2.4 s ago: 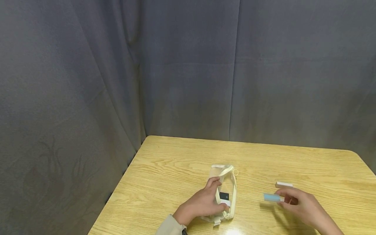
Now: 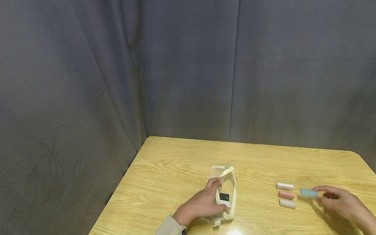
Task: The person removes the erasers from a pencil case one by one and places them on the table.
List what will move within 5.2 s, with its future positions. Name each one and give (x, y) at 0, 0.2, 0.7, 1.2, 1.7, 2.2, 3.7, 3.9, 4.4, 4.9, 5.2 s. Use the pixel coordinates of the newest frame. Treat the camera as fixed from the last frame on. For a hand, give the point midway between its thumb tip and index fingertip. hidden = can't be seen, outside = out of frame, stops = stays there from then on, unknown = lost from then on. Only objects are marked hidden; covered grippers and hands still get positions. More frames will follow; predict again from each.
right hand: (307, 189) (307, 188) (305, 186) (305, 186) (305, 185) (304, 185) (283, 183) (278, 183) (269, 185) (258, 185) (252, 186)

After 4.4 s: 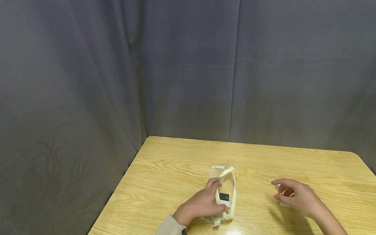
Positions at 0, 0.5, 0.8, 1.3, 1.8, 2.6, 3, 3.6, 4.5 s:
right hand: (268, 185) (258, 185) (252, 186) (244, 187) (235, 189) (227, 189) stops

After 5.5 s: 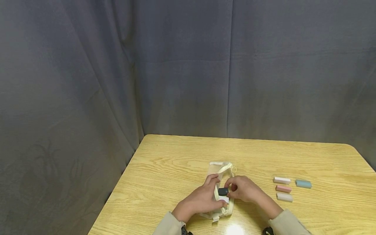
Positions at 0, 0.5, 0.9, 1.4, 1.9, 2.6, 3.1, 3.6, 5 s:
black eraser: (223, 191) (225, 190) (228, 188) (232, 186) (239, 187) (251, 186) (267, 187) (283, 186) (307, 188)
right hand: (225, 188) (228, 186) (231, 185) (235, 184) (242, 184) (253, 185) (268, 185) (284, 185) (306, 186)

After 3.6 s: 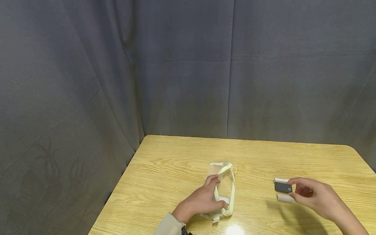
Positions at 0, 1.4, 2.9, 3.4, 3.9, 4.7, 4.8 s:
black eraser: (283, 187) (307, 189) (306, 194) stops
right hand: (284, 186) (306, 187) stops

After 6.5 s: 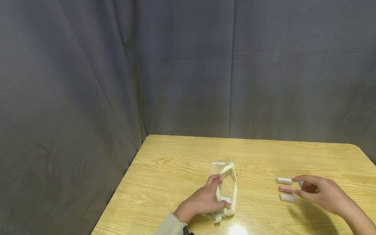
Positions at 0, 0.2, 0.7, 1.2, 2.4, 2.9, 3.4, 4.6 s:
right hand: (288, 183) (283, 183) (273, 185) (265, 186) (249, 185) (244, 186) (239, 189) (229, 195)

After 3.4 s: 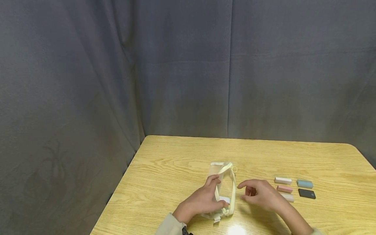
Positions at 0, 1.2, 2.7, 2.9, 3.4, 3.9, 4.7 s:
right hand: (237, 189) (228, 195) (226, 197) (226, 195) (226, 194) (228, 194) (234, 190)

